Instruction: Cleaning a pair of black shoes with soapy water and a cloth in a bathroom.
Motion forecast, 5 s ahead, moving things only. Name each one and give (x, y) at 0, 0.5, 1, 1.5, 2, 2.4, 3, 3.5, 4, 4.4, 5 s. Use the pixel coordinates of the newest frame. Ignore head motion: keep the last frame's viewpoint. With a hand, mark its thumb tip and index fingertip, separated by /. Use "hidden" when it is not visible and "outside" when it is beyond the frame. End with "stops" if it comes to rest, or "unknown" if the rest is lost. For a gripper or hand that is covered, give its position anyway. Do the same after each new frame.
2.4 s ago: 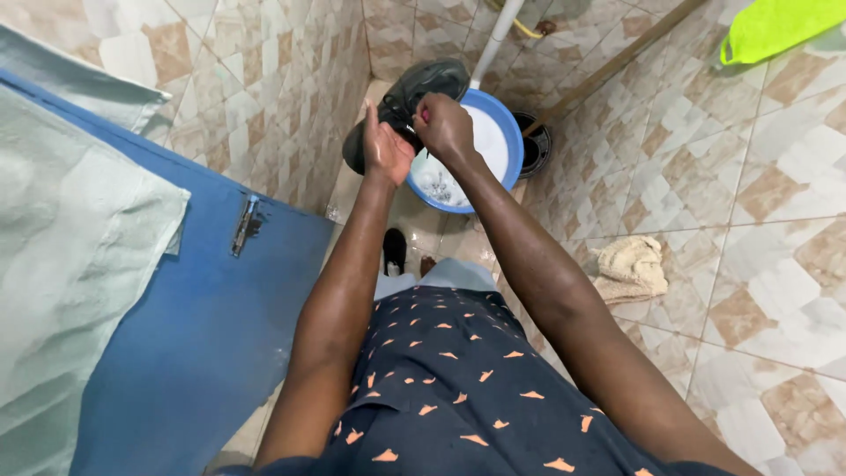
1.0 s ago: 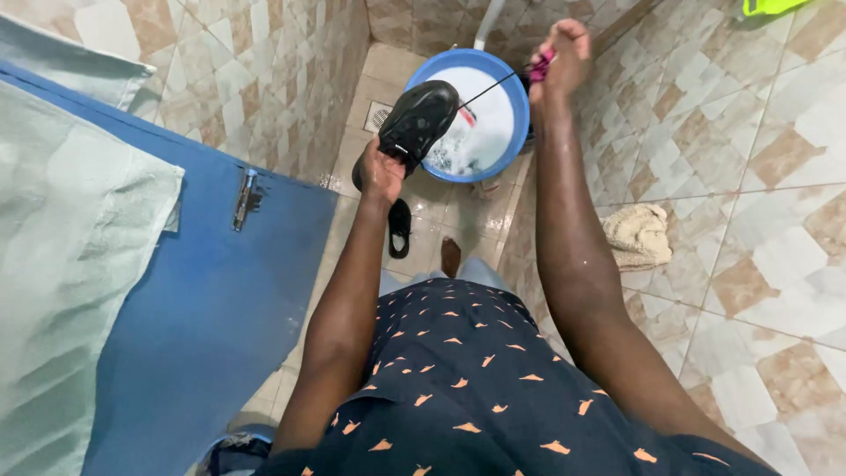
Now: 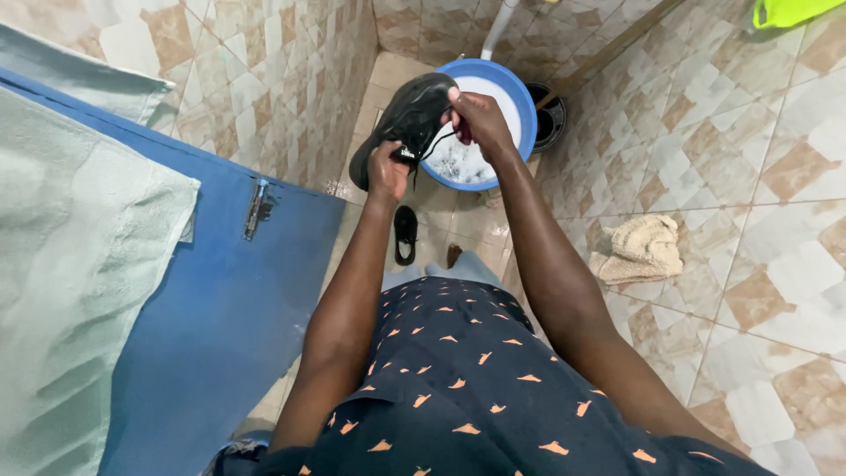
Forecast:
black shoe: (404, 124) (418, 129) (412, 124) (400, 114) (411, 114) (410, 120) (408, 122) (394, 131) (399, 122) (395, 122) (391, 112)
black shoelace: (438, 140) (412, 153) (450, 140) (425, 187) (408, 143) (418, 143) (409, 151) (430, 141) (413, 148) (432, 135) (421, 114)
small pink cloth: (461, 132) (434, 152) (488, 136) (459, 139) (430, 142) (442, 137) (431, 145) (471, 141) (430, 144) (457, 136) (437, 127)
left hand: (397, 142)/(404, 132) (386, 126)/(407, 124) (370, 129)/(401, 114) (380, 143)/(385, 130) (394, 136)/(405, 127) (395, 145)/(410, 128) (388, 144)/(410, 129) (383, 133)/(398, 121) (363, 129)/(408, 115) (370, 127)/(404, 112) (374, 131)/(391, 117)
right hand: (460, 87)/(457, 112) (410, 161)/(417, 161) (456, 136)/(460, 140) (450, 189)/(440, 188) (412, 139)/(416, 129) (421, 138)/(418, 141) (413, 158)/(416, 155) (462, 101)/(461, 115) (407, 149)/(410, 131) (457, 104)/(454, 108) (415, 124)/(421, 125)

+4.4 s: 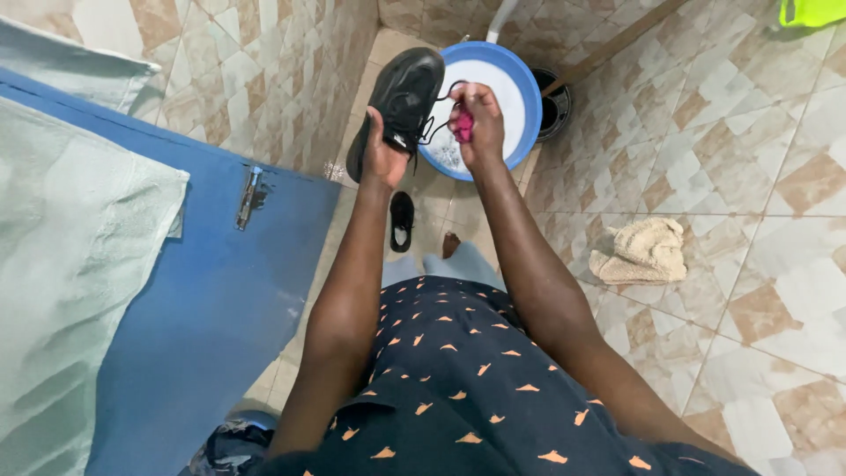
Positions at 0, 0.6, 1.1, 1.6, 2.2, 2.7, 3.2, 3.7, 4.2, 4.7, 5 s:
black shoe: (398, 106) (392, 95) (389, 102) (388, 99) (382, 118) (394, 116) (414, 104) (428, 95) (441, 86) (435, 93) (427, 112)
black shoelace: (436, 122) (425, 99) (399, 128) (405, 122) (414, 112) (417, 127) (430, 121) (448, 117) (445, 130) (458, 121) (454, 118)
small pink cloth: (463, 124) (442, 116) hidden hidden (443, 119) hidden hidden hidden hidden hidden (473, 130)
left hand: (371, 110)/(407, 95) (374, 114)/(393, 99) (381, 120)/(401, 114) (371, 119)/(399, 118) (374, 127)/(392, 116) (376, 129)/(394, 118) (395, 118)/(420, 109) (406, 95)/(439, 86) (415, 88)/(447, 85) (404, 88)/(440, 86) (395, 104)/(433, 98)
right hand: (464, 89)/(461, 94) (419, 109)/(424, 110) (397, 126)/(405, 128) (405, 118)/(406, 118) (435, 85)/(432, 92) (458, 75)/(469, 72) (424, 117)/(428, 116) (483, 75)/(480, 96) (450, 93)/(454, 97) (506, 61)/(489, 78) (463, 96)/(462, 92)

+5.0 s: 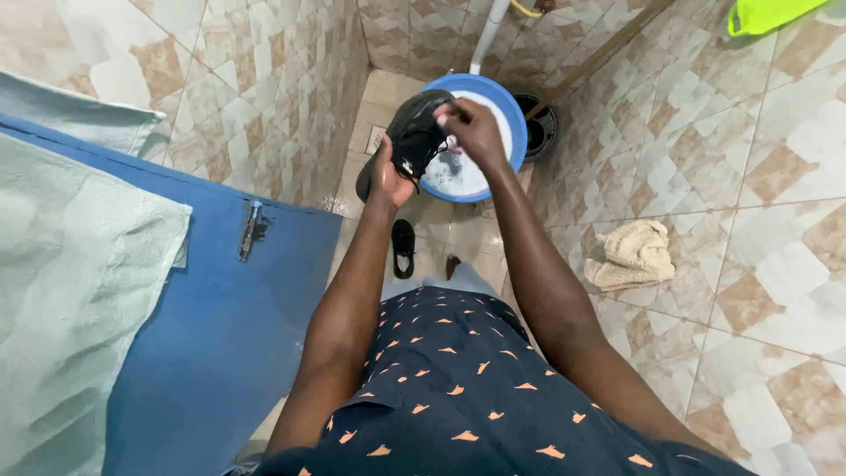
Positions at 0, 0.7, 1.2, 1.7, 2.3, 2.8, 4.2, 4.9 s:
black shoe: (411, 138) (406, 133) (412, 132) (405, 136) (401, 145) (402, 146) (379, 145) (377, 186)
black shoelace: (435, 140) (426, 172) (417, 152) (425, 172) (439, 152) (434, 157) (451, 149) (444, 149)
left hand: (380, 132)/(416, 125) (358, 141)/(392, 131) (372, 139)/(406, 132) (358, 145)/(397, 131) (371, 154)/(392, 143) (372, 153)/(393, 143) (379, 174)/(391, 164) (387, 220)/(393, 216)
right hand: (441, 120)/(440, 116) (431, 215)/(441, 218) (406, 163)/(414, 144) (422, 155)/(428, 155) (456, 105)/(455, 112) (452, 118)/(442, 128) (455, 124)/(453, 136) (408, 207)/(405, 201)

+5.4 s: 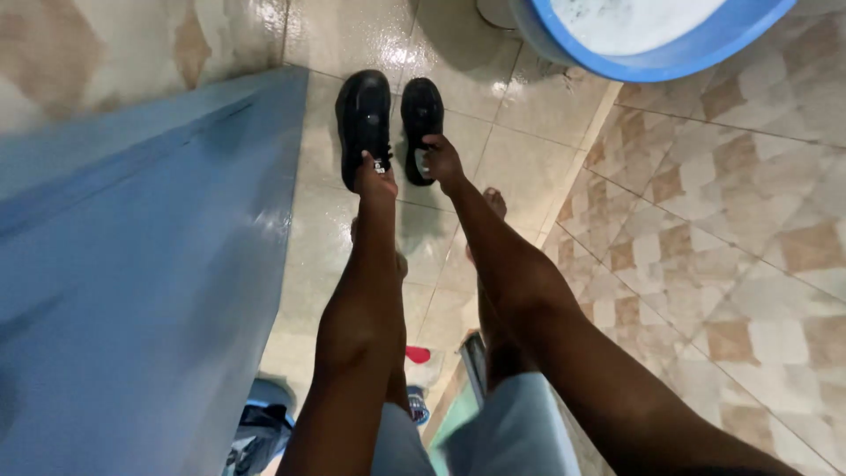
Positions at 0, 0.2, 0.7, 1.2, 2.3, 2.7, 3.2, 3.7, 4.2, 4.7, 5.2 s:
black shoe: (364, 127) (360, 136) (349, 159) stops
black shoe: (422, 130) (419, 134) (406, 121) (364, 48) hidden hidden hidden hidden hidden hidden hidden
black shoelace: (423, 119) (421, 123) (408, 126) (385, 65) hidden hidden hidden outside hidden hidden hidden
left hand: (362, 150)/(368, 150) (356, 158)/(366, 157) (375, 161)/(388, 157) (364, 103)/(374, 95) unknown
right hand: (424, 152)/(424, 138) (436, 149)/(433, 144) (414, 150)/(421, 155) (391, 118)/(391, 100) unknown

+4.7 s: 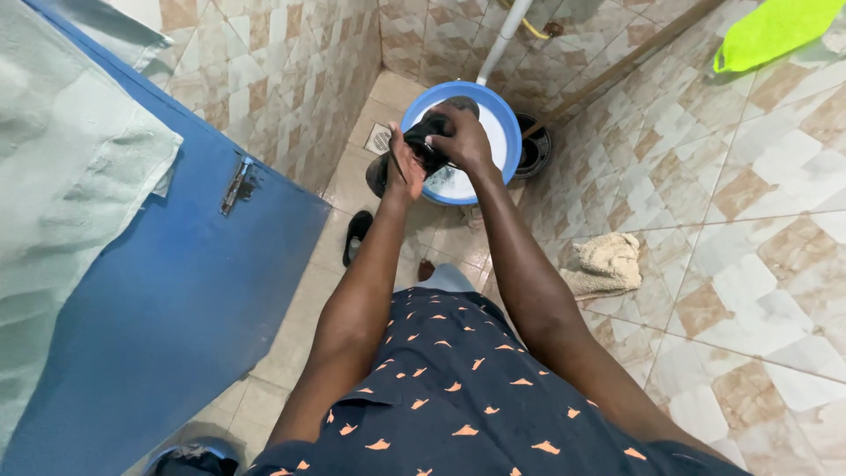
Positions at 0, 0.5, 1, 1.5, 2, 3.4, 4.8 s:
black shoe: (424, 139) (424, 135) (420, 116) (418, 125) (411, 122) (434, 122) (428, 121)
black shoelace: (420, 141) (439, 135) (423, 141) (436, 155) (435, 141) (443, 149) (436, 136)
left hand: (389, 125)/(427, 123) (375, 128)/(415, 120) (407, 149)/(403, 127) (401, 130)/(411, 128) (389, 133)/(399, 126) (403, 135)/(432, 132) (399, 128)/(421, 120)
right hand: (432, 140)/(437, 113) (488, 88)/(479, 100) (426, 140)/(429, 121) (459, 98)/(457, 122) (456, 117)/(454, 121) (446, 119)/(438, 134) (437, 125)/(441, 123)

